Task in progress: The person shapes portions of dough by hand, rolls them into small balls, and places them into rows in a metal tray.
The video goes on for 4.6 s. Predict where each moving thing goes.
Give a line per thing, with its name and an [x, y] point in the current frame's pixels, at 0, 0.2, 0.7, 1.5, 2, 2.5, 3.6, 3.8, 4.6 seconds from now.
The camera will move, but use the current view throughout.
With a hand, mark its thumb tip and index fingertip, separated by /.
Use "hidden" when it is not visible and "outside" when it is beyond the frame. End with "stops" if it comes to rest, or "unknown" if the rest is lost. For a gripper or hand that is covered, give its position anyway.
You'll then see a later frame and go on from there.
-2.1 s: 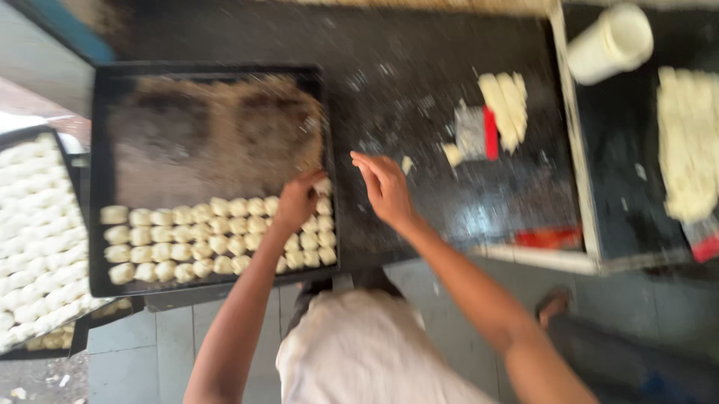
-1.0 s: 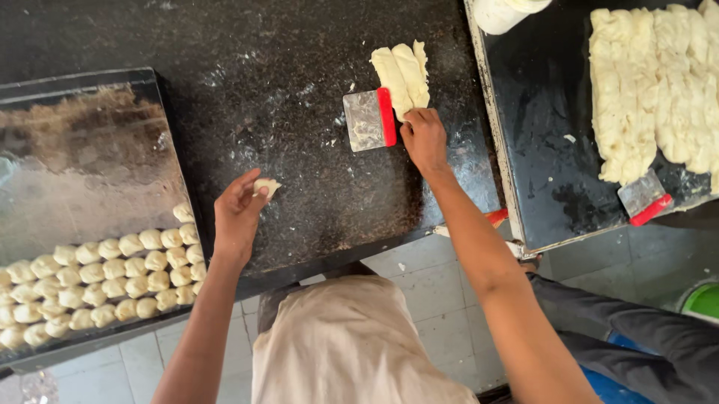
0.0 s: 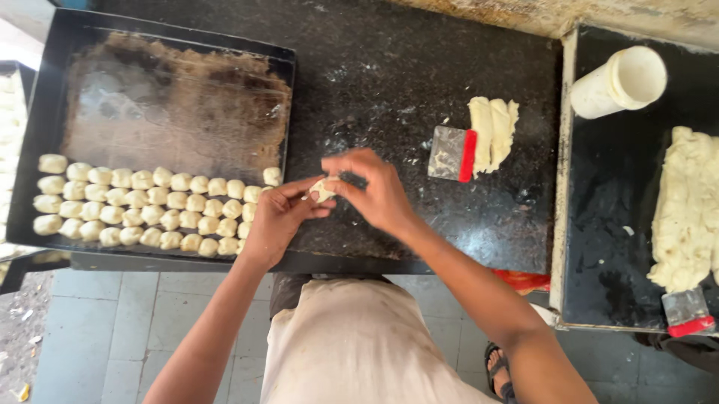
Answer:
steel dough scraper with red handle: [453, 154] [453, 154] [453, 154] [453, 154] [453, 154] [435, 163] [407, 171] [419, 187] [477, 147]
long dough strip: [484, 132] [484, 132] [484, 132] [480, 137] [437, 217] [401, 205] hidden hidden hidden
small dough piece: [324, 190] [285, 191] [214, 172] [265, 168] stops
small dough piece: hidden hidden hidden hidden hidden hidden [362, 204] [359, 205] [441, 194]
left hand: [315, 195]/[326, 182] [283, 195]/[279, 186] [216, 180]/[230, 162] [346, 202]/[350, 186] [441, 220]/[445, 208] [373, 219]/[370, 198] [355, 211]/[359, 197] [354, 211]/[358, 200] [439, 204]/[435, 165]
right hand: [333, 185]/[326, 171] [290, 187]/[285, 173] [212, 179]/[203, 147] [471, 109]/[485, 104] [481, 214]/[499, 200] [447, 186]/[448, 146] [400, 170]/[413, 159] [425, 176]/[442, 164] [479, 176]/[487, 144]

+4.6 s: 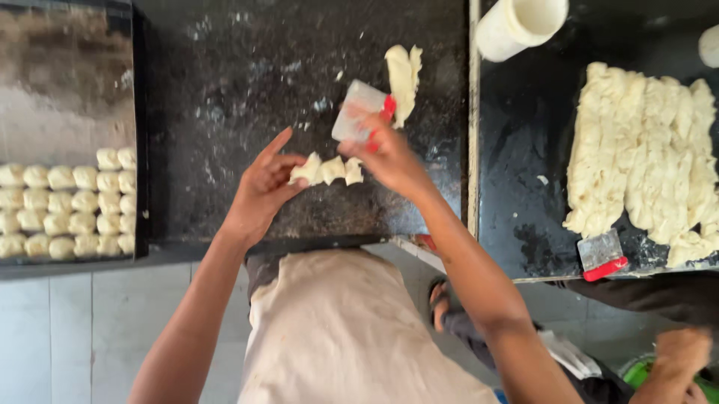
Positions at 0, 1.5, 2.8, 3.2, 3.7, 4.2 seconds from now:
steel dough scraper with red handle: [362, 114] [351, 102] stops
small dough piece: [303, 172] [33, 178] [78, 157] stops
small dough piece: [284, 179] [284, 179] [258, 165] [282, 171] [233, 187] [160, 201]
left hand: [300, 183]/[290, 140] [27, 177]/[24, 140] [247, 182]/[244, 168] [274, 186]/[288, 167] [223, 186]/[231, 170] [151, 217]/[172, 194]
right hand: [350, 147]/[359, 111] [27, 161]/[23, 119] [254, 170]/[256, 147] [288, 175]/[285, 155] [236, 177]/[231, 149] [191, 194]/[191, 185]

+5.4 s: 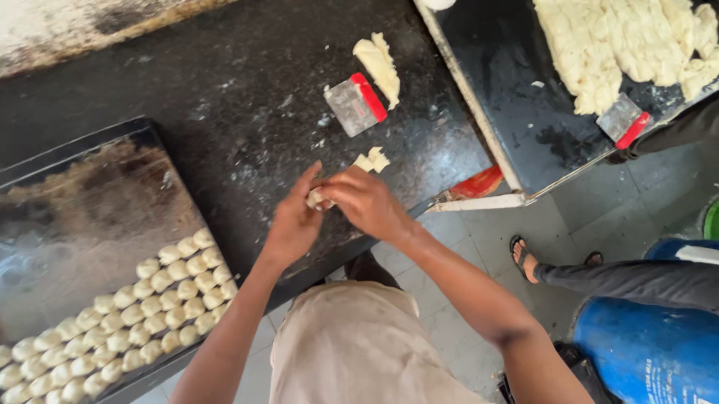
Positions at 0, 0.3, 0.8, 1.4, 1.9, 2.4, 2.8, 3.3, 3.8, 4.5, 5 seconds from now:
small dough piece: [318, 199] [347, 186] [312, 207] [213, 240] [131, 267] stops
small dough piece: [364, 164] [364, 164] [364, 164] [364, 164] [286, 219] [314, 180] [328, 169] [326, 186] [294, 206] [269, 220] [229, 228]
ragged dough scrap: [379, 158] [379, 158] [379, 158] [379, 158] [375, 164] [372, 170] [382, 116] [354, 141] stops
left hand: [322, 209]/[317, 170] [342, 192]/[350, 177] [307, 210]/[305, 198] [222, 273]/[229, 246] [275, 244]/[255, 212] [319, 189]/[325, 171] [339, 165]/[332, 157] [331, 192]/[323, 165] [285, 222]/[281, 211] [240, 239]/[246, 216] [195, 247]/[193, 219]
right hand: [330, 203]/[317, 193] [358, 177]/[355, 167] [325, 204]/[316, 181] [319, 200]/[310, 193] [300, 222]/[293, 205] [375, 183]/[373, 176] [380, 171]/[395, 131] [342, 179]/[333, 170] [291, 215]/[285, 206] [249, 253]/[239, 241] [243, 238]/[234, 224]

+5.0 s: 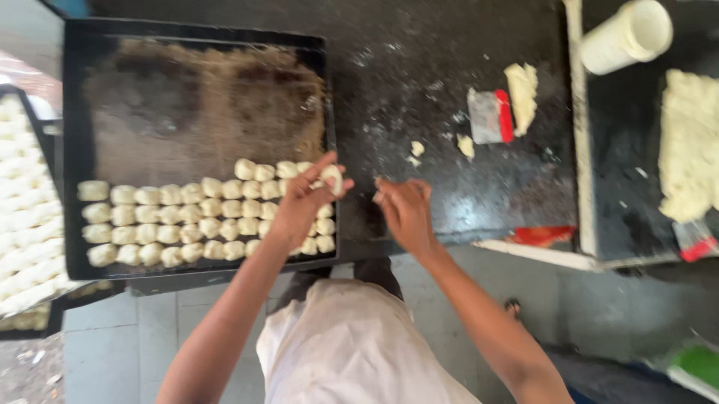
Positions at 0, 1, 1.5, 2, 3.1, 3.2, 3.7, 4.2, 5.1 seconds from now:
tapered dough strip: [521, 97] [521, 97] [504, 108] [490, 118] [478, 174] [471, 171] [506, 191] [508, 201] [512, 203]
ragged dough scrap: [466, 146] [470, 138] [591, 172] stops
left hand: [333, 177]/[333, 153] [320, 152]/[319, 126] unknown
right hand: [375, 188]/[374, 172] [461, 150]/[459, 136] [527, 179]/[539, 167] [524, 131]/[530, 119] [507, 188]/[525, 162] [517, 183]/[528, 161] [515, 201]/[544, 182] [515, 206]/[533, 181] [499, 208]/[521, 180]

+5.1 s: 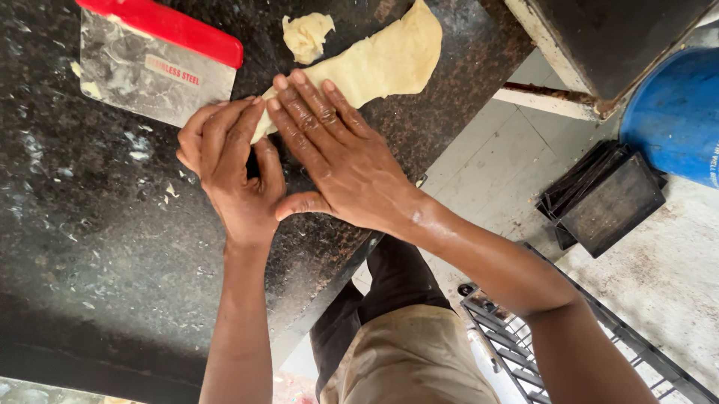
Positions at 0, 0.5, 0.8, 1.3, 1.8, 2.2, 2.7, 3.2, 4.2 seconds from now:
steel dough scraper with red handle: [157, 62] [157, 62] [157, 62] [157, 62] [157, 62] [157, 62] outside [194, 32] outside
tapered dough strip: [351, 74] [346, 77] [343, 75] [347, 81] [351, 74] [323, 66] [316, 86] [338, 79] [317, 90]
small dough piece: hidden hidden hidden hidden hidden hidden hidden [215, 146] [202, 133]
left hand: [259, 139]/[259, 101] [258, 140]/[258, 102] [253, 136]/[253, 101] [243, 140]/[211, 101] [243, 154]/[249, 132] [236, 146]/[228, 139] [230, 166]/[218, 158] [225, 172]/[213, 158] [184, 142]/[182, 115]
right hand: [277, 214]/[280, 95] [357, 142]/[393, 29] [342, 157]/[380, 40] [254, 225]/[258, 101] [272, 208]/[269, 130] [323, 36]/[364, 44] [91, 50]/outside [221, 43]/outside outside

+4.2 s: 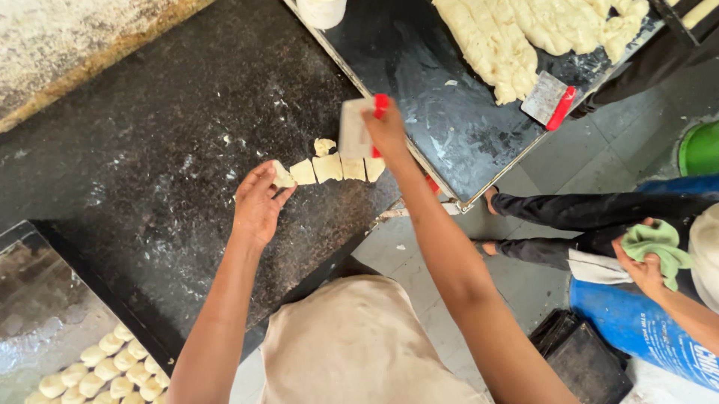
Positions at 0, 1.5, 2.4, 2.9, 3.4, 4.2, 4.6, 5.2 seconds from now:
steel dough scraper with red handle: [362, 127] [292, 89] stops
small dough piece: [281, 175] [161, 273] [87, 388] outside [58, 400] hidden hidden outside
left hand: [273, 175]/[275, 165] [152, 271]/[159, 251] [76, 396]/[77, 383] outside outside/[51, 385] outside [48, 392]/[10, 388] [212, 278]/[200, 259]
right hand: [366, 113]/[372, 106] [178, 291]/[148, 286] outside outside outside outside [178, 277]/[176, 260] [259, 216]/[243, 195]

